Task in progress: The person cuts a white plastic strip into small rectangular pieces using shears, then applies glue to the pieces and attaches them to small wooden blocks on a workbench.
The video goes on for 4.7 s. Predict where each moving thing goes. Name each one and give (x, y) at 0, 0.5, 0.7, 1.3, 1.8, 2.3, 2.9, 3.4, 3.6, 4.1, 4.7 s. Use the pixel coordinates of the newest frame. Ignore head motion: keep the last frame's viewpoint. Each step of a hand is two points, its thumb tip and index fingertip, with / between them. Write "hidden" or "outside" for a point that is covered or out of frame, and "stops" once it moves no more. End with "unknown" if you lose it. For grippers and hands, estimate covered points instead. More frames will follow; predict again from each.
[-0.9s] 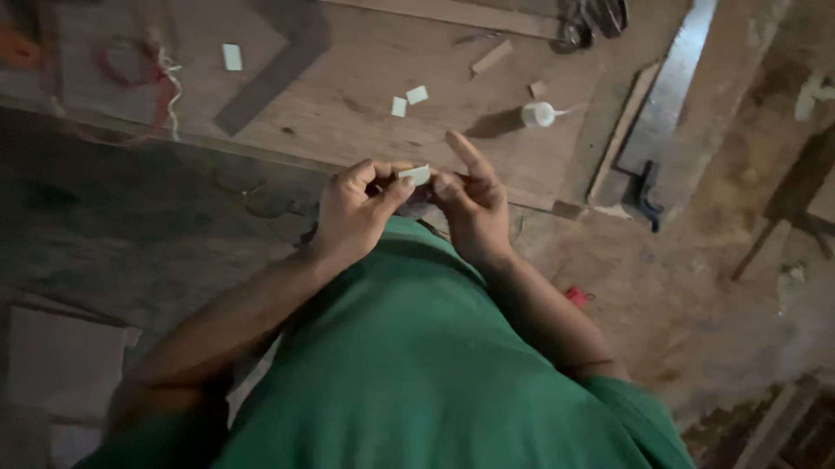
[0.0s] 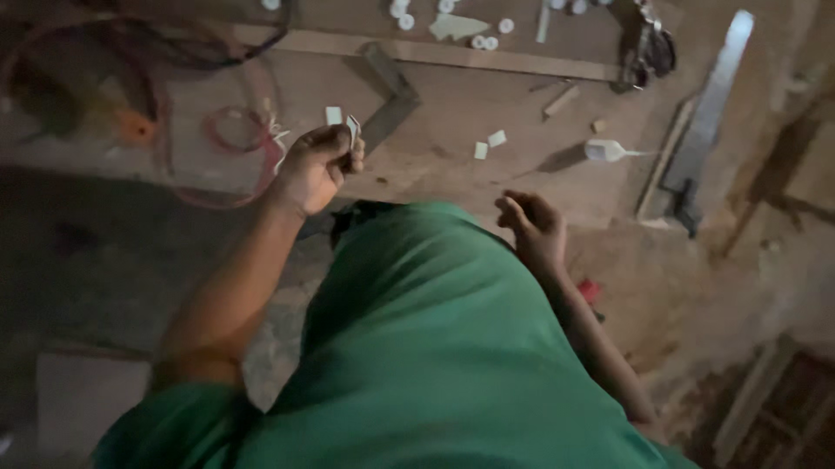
small white rectangular piece: (352, 132) (400, 130) (419, 138) (301, 94) stops
short thin wooden strip: (561, 100) (561, 100) (561, 100) (561, 100) (561, 100) (561, 103) (544, 197) (532, 215) (548, 218) (623, 220) (678, 241)
left hand: (342, 139)/(350, 139) (390, 115)/(400, 141) (406, 133)/(419, 136) (322, 88)/(312, 59) (495, 142)/(499, 120) (539, 114)/(536, 104) (543, 204)/(539, 201) (538, 221)/(525, 214) (557, 224)/(544, 219) (601, 205)/(603, 199) (670, 242)/(670, 226)
right hand: (509, 200)/(506, 195) (456, 177)/(470, 170) (441, 165)/(448, 143) (506, 227)/(506, 236) (615, 189)/(615, 187) (627, 166)/(627, 161) (550, 216)/(543, 211) (541, 239)/(532, 233) (543, 232)/(543, 226) (643, 232)/(638, 206) (653, 236)/(654, 228)

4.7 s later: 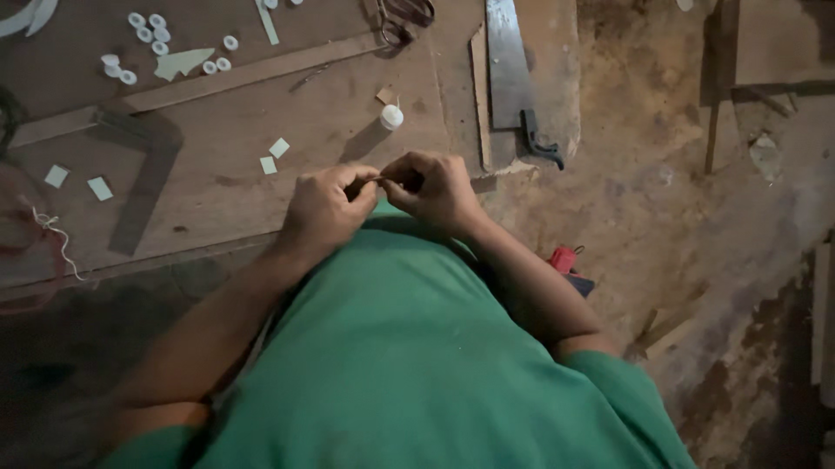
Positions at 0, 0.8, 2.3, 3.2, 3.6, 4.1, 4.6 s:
short thin wooden strip: (376, 180) (388, 186) hidden (373, 192) (393, 186) (384, 206) (358, 185)
left hand: (378, 184)/(377, 168) (389, 187)/(386, 177) (373, 163)/(372, 183) (378, 198)/(381, 182) (390, 189)/(392, 178) (392, 208)/(394, 196) (360, 189)/(372, 182)
right hand: (387, 184)/(391, 175) (396, 188)/(398, 179) (436, 194)/(425, 168) (392, 197)/(390, 187) (398, 191)/(398, 182) (414, 206)/(412, 206) (444, 191)/(433, 170)

